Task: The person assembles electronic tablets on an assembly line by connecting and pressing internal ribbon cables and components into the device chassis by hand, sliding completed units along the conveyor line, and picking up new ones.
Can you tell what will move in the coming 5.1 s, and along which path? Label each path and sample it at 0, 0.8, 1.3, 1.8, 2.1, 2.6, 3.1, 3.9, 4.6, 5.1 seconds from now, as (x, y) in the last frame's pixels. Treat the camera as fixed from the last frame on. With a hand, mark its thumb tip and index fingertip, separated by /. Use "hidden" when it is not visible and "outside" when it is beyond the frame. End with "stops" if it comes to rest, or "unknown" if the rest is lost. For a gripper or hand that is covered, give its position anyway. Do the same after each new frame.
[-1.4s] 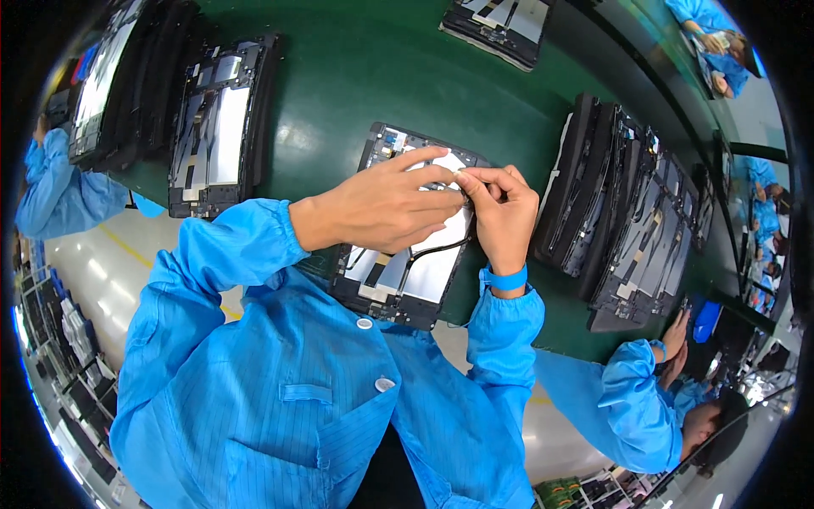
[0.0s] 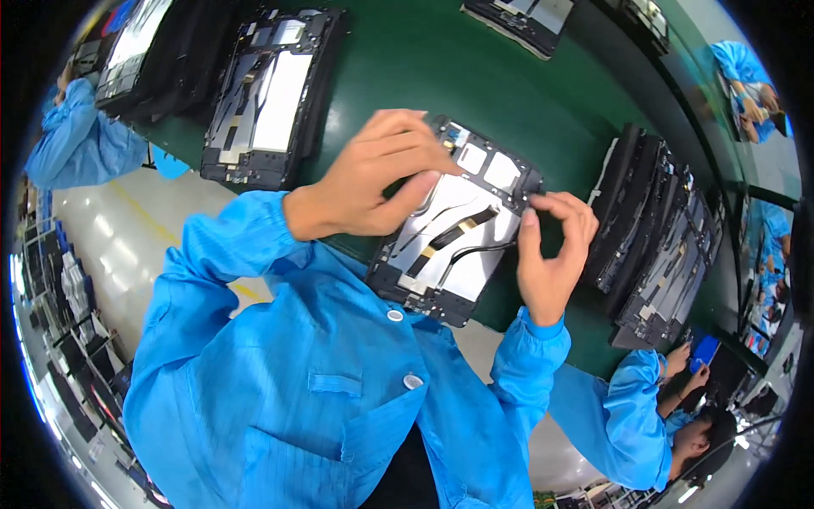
open tablet chassis with ribbon cables: (454, 224) (444, 222) (444, 222) (446, 224) (447, 224) (447, 224) (451, 222) (456, 219) (454, 220) (557, 20)
left hand: (426, 181)/(450, 173) (371, 253)/(389, 239) (382, 233)/(386, 215) (383, 224)/(405, 212) (390, 220)/(407, 207) (385, 221)/(395, 209) (395, 205)/(405, 192) (404, 193)/(433, 166) (412, 291)/(432, 272) (504, 43)/(520, 33)
right hand: (524, 218)/(532, 203) (427, 226)/(430, 217) (439, 204)/(440, 194) (443, 192)/(439, 171) (455, 183)/(451, 158) (458, 171)/(453, 151) (463, 166)/(451, 142) (464, 156)/(463, 148) (481, 152)/(480, 140) (535, 184)/(538, 167)

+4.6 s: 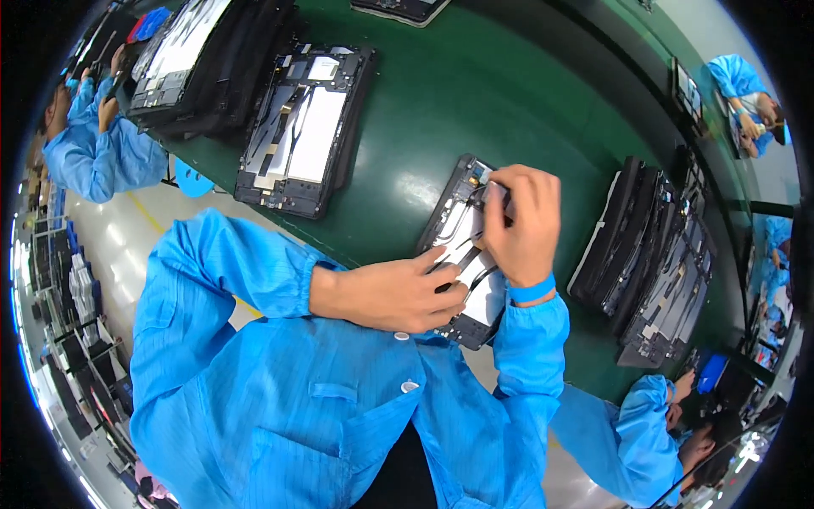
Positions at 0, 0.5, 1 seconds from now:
open tablet chassis with ribbon cables: (473, 252) (563, 65) (541, 28)
open tablet chassis with ribbon cables: (403, 5) (403, 5) outside
left hand: (430, 318)/(450, 301) (515, 85)/(530, 75) outside
right hand: (496, 190)/(496, 180) (544, 219)/(547, 203) (511, 206)/(514, 186)

